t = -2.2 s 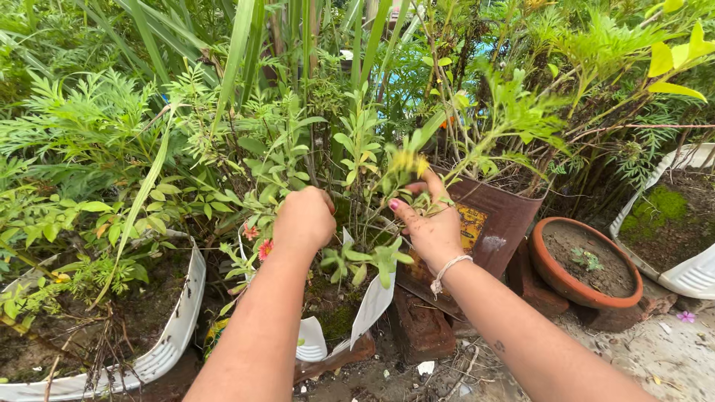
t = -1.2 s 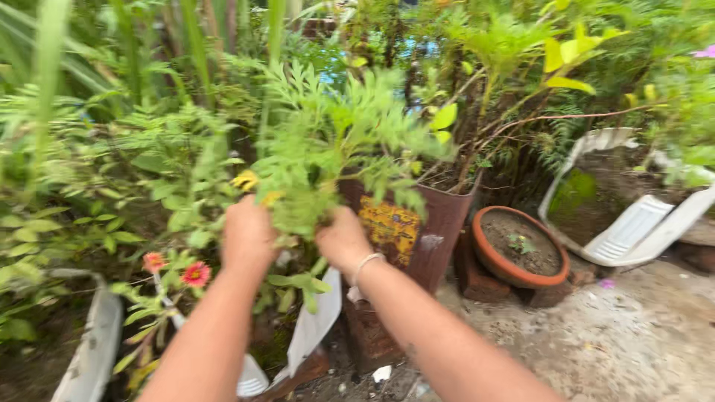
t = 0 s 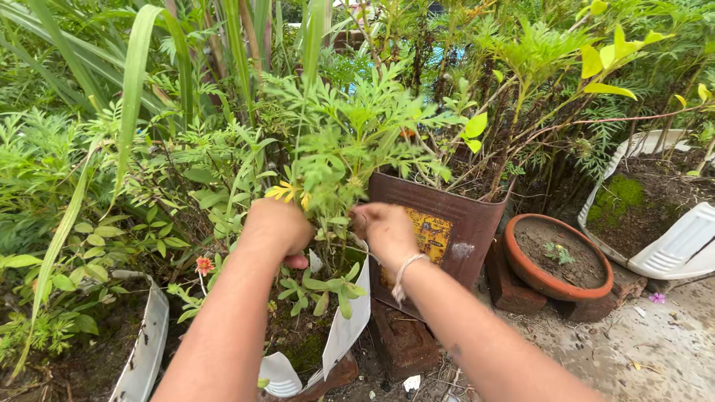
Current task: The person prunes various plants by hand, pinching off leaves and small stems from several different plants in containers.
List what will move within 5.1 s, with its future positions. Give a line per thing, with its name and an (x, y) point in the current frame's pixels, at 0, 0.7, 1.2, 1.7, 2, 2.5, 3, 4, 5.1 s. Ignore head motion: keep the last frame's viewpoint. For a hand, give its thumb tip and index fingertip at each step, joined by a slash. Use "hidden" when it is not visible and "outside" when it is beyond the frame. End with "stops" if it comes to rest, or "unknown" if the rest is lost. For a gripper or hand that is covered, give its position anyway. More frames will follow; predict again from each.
feathery green marigold stem: (357, 140) (376, 145) (375, 138) (377, 132) (385, 134) (345, 123) (322, 127) (334, 136) (347, 146)
left hand: (297, 230)/(292, 243) (299, 232)/(291, 241) (300, 229)/(303, 242) (299, 138)/(306, 123) (344, 200)/(344, 188) (336, 192)/(319, 181) (321, 196)/(317, 183) (330, 207)/(328, 189) (326, 220)/(333, 207)
right hand: (359, 217)/(356, 208) (362, 217)/(356, 214) (393, 177)/(381, 177) (369, 214)/(371, 211) (375, 215)/(376, 209) (370, 214)/(372, 209) (360, 210)/(350, 202) (382, 214)/(385, 213) (358, 218)/(359, 208)

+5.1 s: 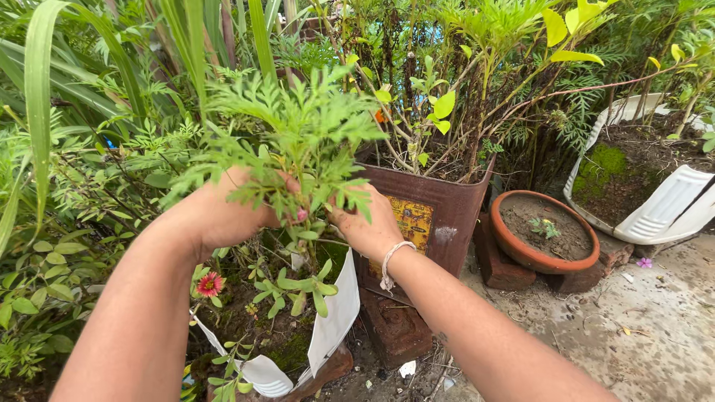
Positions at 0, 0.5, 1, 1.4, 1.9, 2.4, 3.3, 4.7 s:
feathery green marigold stem: (299, 140) (351, 129) (295, 128) (325, 130) (324, 133) (305, 130) stops
left hand: (294, 218)/(302, 204) (307, 209)/(310, 186) (282, 205)/(283, 184) (274, 220)/(272, 189) (307, 223)/(297, 200) (276, 214)/(257, 195) (278, 205)/(255, 190) (274, 169)/(275, 156)
right hand: (333, 212)/(334, 202) (334, 223)/(328, 206) (364, 210)/(363, 207) (321, 231)/(319, 208) (307, 243)/(318, 230) (385, 245)/(367, 239) (360, 264)/(361, 264) (344, 186)/(343, 176)

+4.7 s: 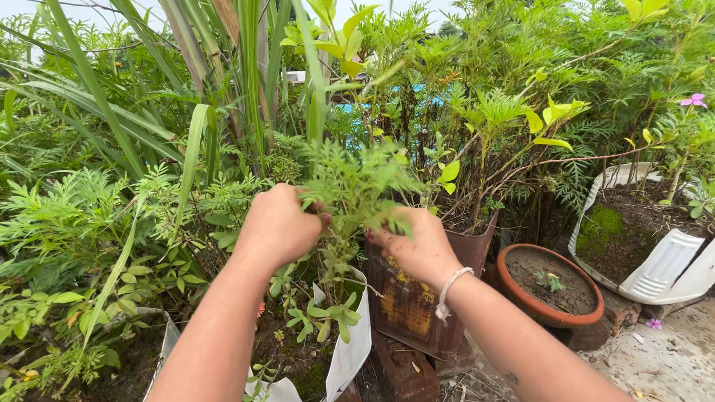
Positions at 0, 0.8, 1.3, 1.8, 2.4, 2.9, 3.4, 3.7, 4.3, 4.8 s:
feathery green marigold stem: (352, 190) (343, 186) (371, 184) (363, 183) (350, 184) (351, 175) (412, 177) (427, 189) (429, 188) (409, 187)
left hand: (321, 219)/(321, 209) (297, 223)/(305, 208) (290, 214)/(300, 189) (302, 226)/(307, 203) (316, 223)/(318, 223) (313, 222)/(313, 217) (305, 240)/(311, 228) (286, 196)/(291, 182) (274, 251)/(285, 237) (221, 315)/(220, 309)
right hand: (373, 234)/(372, 226) (398, 230)/(400, 233) (379, 242)/(385, 228) (386, 253)/(376, 244) (363, 258)/(356, 245) (338, 266)/(348, 246) (367, 245)/(381, 208) (374, 230)/(406, 213) (368, 244)/(387, 227) (371, 235)/(363, 234)

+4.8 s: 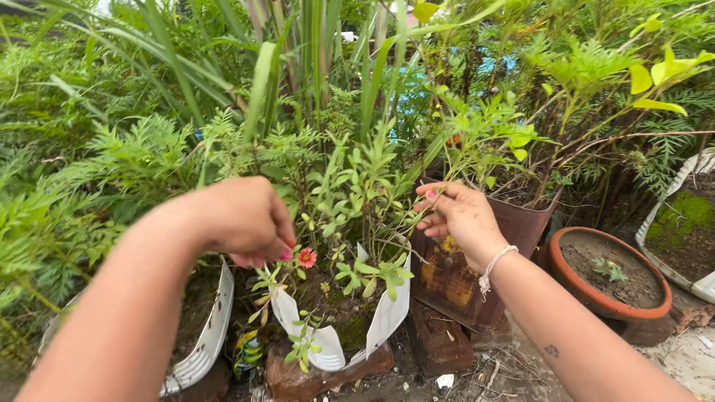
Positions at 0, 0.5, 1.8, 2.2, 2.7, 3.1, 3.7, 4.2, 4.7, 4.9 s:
feathery green marigold stem: (475, 145) (480, 130) (534, 193) (536, 200) (537, 223) (536, 211) (529, 224) (527, 221) (533, 233) (534, 234)
left hand: (281, 254)/(279, 250) (319, 293)/(337, 298) (379, 217)/(366, 206) (385, 217)/(371, 216) (366, 210)/(358, 211) (368, 209)/(354, 220) (365, 226)/(368, 216) (377, 230)/(375, 219) (377, 225)/(375, 223) (374, 223)/(370, 219)
right hand: (427, 194)/(418, 193) (429, 175)/(453, 140) (416, 228)/(415, 222) (393, 243)/(399, 224) (429, 220)/(428, 210) (406, 229)/(404, 225) (400, 229)/(397, 221) (387, 220)/(392, 216) (398, 235)/(400, 236) (402, 245)/(406, 244)

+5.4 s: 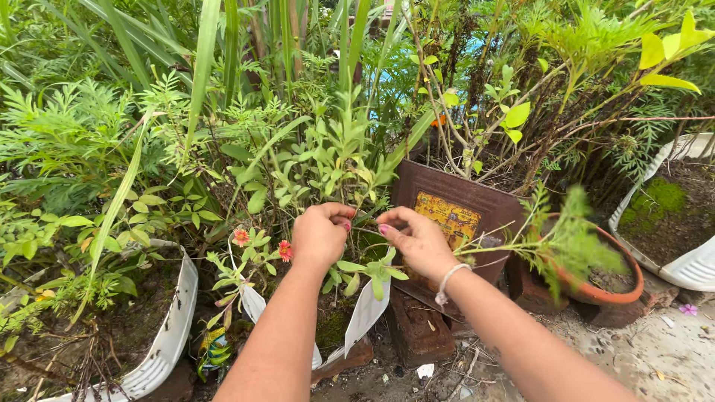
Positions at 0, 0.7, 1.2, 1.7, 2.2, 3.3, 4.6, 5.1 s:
feathery green marigold stem: (538, 243) (525, 227) (536, 236) (534, 234) (536, 234) (533, 222) (530, 219) (535, 226)
right hand: (381, 235)/(381, 224) (366, 227)/(372, 226) (372, 233)/(367, 223) (365, 227)/(369, 227) (365, 227)/(371, 216) (369, 213)/(364, 205) (378, 214)/(373, 215) (378, 213)/(375, 198)

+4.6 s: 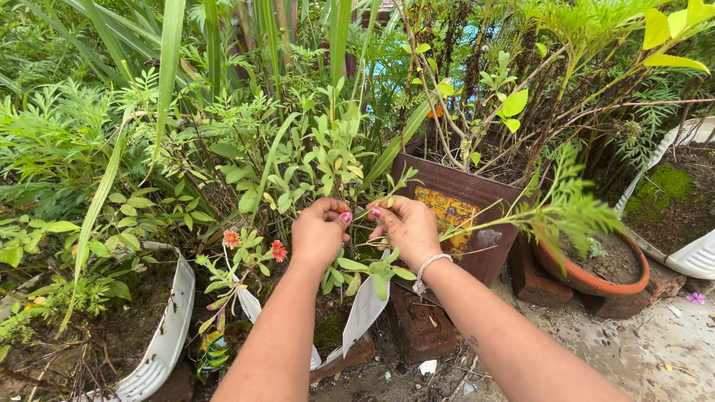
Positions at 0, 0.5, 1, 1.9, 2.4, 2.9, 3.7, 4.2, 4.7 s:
feathery green marigold stem: (534, 212) (539, 220) (533, 204) (550, 202) (547, 191) (541, 201) (539, 187) stops
left hand: (348, 217)/(348, 211) (343, 218)/(342, 212) (357, 219)/(347, 216) (324, 224)/(332, 204) (355, 216)/(355, 206) (335, 236)/(343, 231) (365, 200)/(362, 199) (362, 198)/(366, 195) (354, 193)/(356, 196)
right hand: (376, 210)/(371, 211) (376, 210)/(372, 194) (367, 205)/(362, 202) (374, 196)/(372, 192) (360, 209)/(365, 198) (375, 202)/(375, 196) (372, 187)/(365, 187) (376, 186)/(377, 189) (375, 187)/(375, 192)

